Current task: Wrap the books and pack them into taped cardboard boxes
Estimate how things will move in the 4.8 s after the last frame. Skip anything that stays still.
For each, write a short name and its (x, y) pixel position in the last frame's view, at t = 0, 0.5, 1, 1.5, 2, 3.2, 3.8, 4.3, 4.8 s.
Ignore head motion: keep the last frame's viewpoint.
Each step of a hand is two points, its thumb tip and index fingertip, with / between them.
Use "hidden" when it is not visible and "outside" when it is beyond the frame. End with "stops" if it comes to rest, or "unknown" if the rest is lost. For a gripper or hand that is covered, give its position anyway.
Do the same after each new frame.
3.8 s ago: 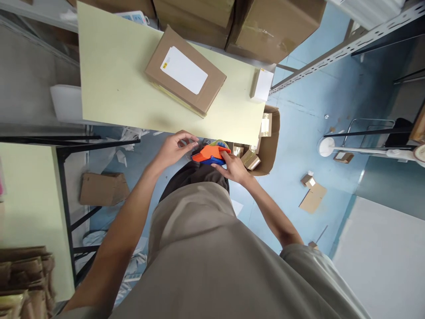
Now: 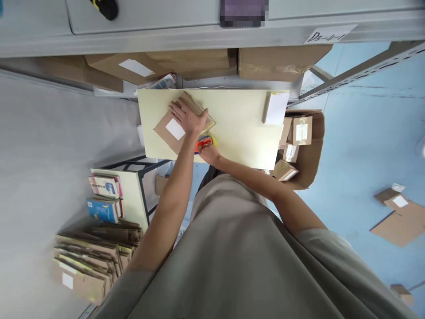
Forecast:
small cardboard box with white label: (182, 124) (182, 124) (175, 131) (170, 133) (157, 139) (169, 139) (179, 134) (182, 136) (165, 141)
orange and blue tape dispenser: (233, 137) (243, 138) (217, 140) (234, 118) (223, 114) outside stops
left hand: (205, 110)/(178, 99) (208, 121)/(188, 99) (205, 138)/(205, 122) (204, 141)/(207, 131) (204, 144)/(203, 126) (196, 149)/(199, 140) (204, 154)/(202, 140) (168, 109)/(168, 115) (164, 130)/(170, 132)

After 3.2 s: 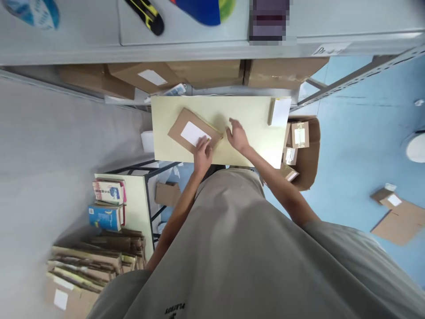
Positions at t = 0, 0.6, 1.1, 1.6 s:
small cardboard box with white label: (195, 134) (196, 133) (198, 135) (206, 134)
left hand: (210, 147)/(212, 139) (217, 153)/(215, 139) (185, 111)/(182, 118) (181, 130)/(186, 133)
right hand: (227, 126)/(227, 119) (225, 144)/(222, 133) (228, 137)/(224, 136) (234, 134)/(234, 130)

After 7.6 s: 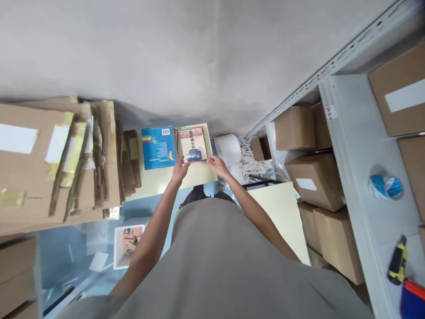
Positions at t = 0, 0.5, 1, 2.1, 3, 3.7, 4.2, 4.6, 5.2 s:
cream book with red and blue cover art: (193, 145) (191, 145) (237, 172) (357, 313) (352, 318) outside outside outside (343, 314)
right hand: (208, 161)/(206, 159) (206, 156)/(204, 152) (244, 185)/(244, 182) (332, 291)/(317, 282) (333, 310)/(330, 288) (338, 318)/(322, 293) (330, 311)/(326, 288) outside/(327, 314) (330, 307)/(328, 285)

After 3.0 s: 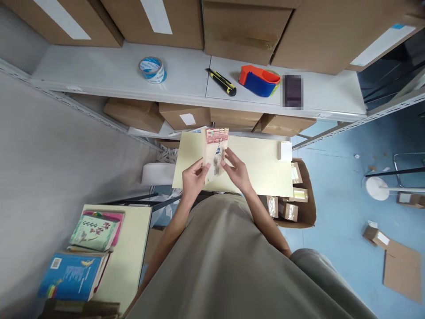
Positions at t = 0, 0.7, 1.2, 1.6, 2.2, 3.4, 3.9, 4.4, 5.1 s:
cream book with red and blue cover art: (215, 154) (219, 162) (218, 154) (221, 162) (210, 159) stops
left hand: (213, 165)/(213, 158) (209, 168)/(211, 165) (221, 173)/(220, 170) (206, 169)/(203, 158) (207, 171)/(206, 165) (209, 182)/(210, 172) (193, 170)/(192, 165) (188, 168)/(185, 164) (194, 160)/(195, 166)
right hand: (221, 162)/(224, 150) (228, 161)/(224, 160) (214, 168)/(218, 156) (227, 162)/(230, 167) (213, 167)/(217, 153) (209, 167)/(214, 172) (214, 166)/(216, 168) (222, 165)/(218, 154) (222, 160)/(223, 168)

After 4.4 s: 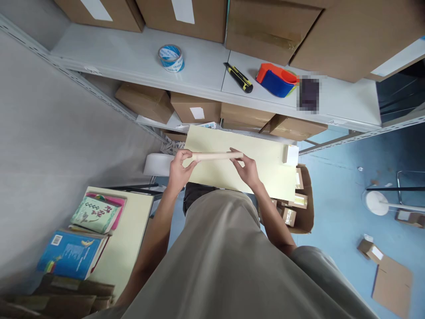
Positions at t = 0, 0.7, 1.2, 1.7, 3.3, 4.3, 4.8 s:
cream book with red and blue cover art: (216, 156) (217, 155) (217, 154) (224, 153) (198, 139) stops
left hand: (198, 160)/(195, 156) (204, 153)/(204, 159) (213, 158)/(213, 150) (233, 172)/(235, 156) (188, 152)/(186, 155) outside outside
right hand: (232, 160)/(229, 150) (233, 155)/(231, 164) (228, 154)/(226, 151) unknown

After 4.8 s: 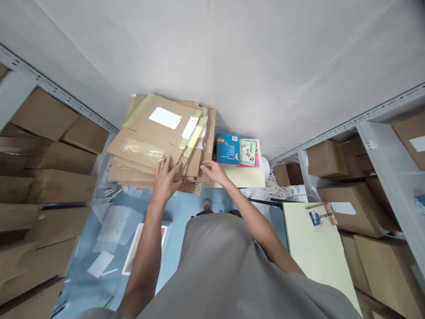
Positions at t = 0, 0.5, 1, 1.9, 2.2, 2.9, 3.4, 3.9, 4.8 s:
left hand: (182, 178)/(181, 164) (184, 165)/(182, 154) (180, 173)/(182, 158) (175, 173)/(178, 161) (178, 174)/(183, 162) (279, 199)/(279, 201) (280, 188)/(279, 188) (259, 189)/(260, 188) unknown
right hand: (199, 167)/(201, 166) (191, 168)/(199, 171) (191, 168)/(198, 172) unknown

